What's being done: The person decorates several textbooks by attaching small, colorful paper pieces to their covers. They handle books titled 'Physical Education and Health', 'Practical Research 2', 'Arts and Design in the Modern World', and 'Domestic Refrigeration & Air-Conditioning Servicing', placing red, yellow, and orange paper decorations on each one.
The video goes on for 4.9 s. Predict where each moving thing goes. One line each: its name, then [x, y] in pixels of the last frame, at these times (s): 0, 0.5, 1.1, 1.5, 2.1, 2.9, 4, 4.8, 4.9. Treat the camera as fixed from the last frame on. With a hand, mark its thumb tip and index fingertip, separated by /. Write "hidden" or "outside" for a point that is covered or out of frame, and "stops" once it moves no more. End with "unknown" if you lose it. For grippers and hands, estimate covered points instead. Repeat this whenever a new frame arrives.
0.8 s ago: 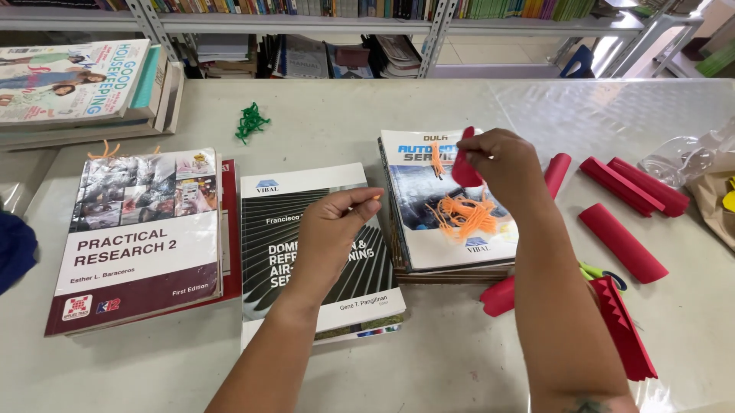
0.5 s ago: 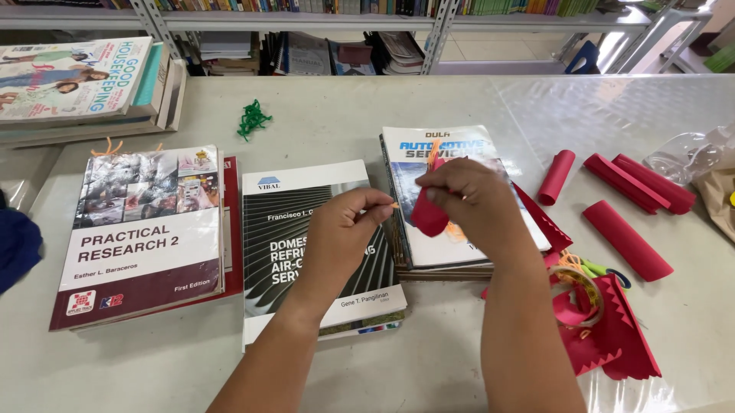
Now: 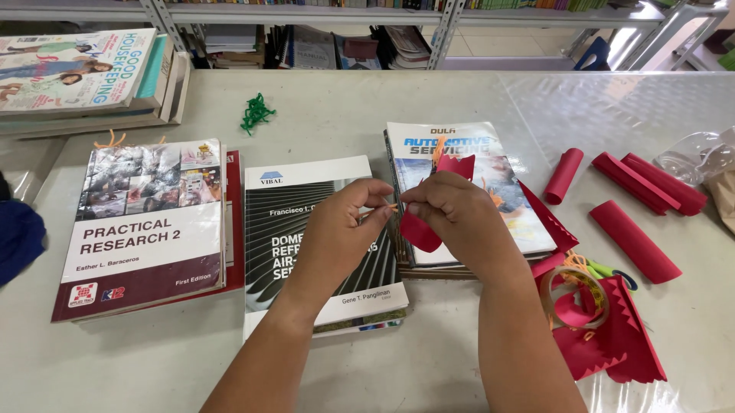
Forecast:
red paper cutout: [419, 227] [415, 230] [413, 228] [406, 221] [404, 223] [399, 217] [395, 229] [398, 233] [399, 234]
left hand: [391, 210]/[392, 193] [394, 219]/[399, 195] [394, 226]/[405, 213] [388, 220]/[393, 214] [386, 220]/[389, 213] [380, 211]/[379, 210] [371, 193]/[376, 195] [371, 193]/[374, 204] [369, 194]/[372, 206]
right hand: [415, 206]/[409, 196] [410, 207]/[405, 199] [412, 213]/[405, 203] [409, 214]/[399, 196] [396, 211]/[401, 211] [432, 177]/[430, 176] [402, 189]/[403, 190] [394, 193]/[395, 191] [391, 196]/[393, 195]

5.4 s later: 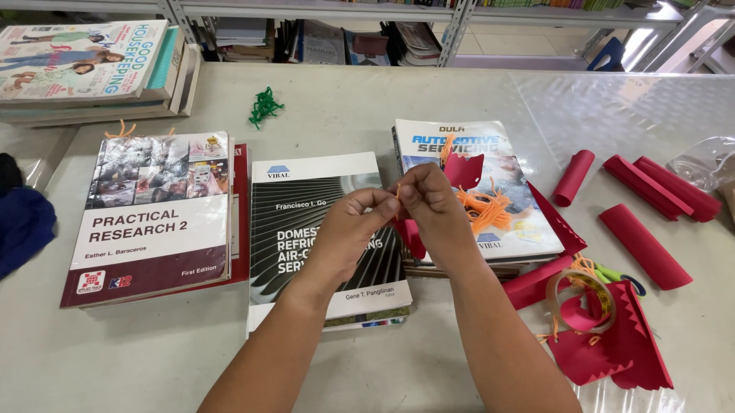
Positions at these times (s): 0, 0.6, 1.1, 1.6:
left hand: [392, 200]/[400, 206] [388, 191]/[388, 201] [388, 190]/[380, 202] [386, 191]/[389, 197]
right hand: [406, 188]/[404, 186] [390, 206]/[401, 178] [396, 200]/[386, 184] [401, 204]/[397, 200]

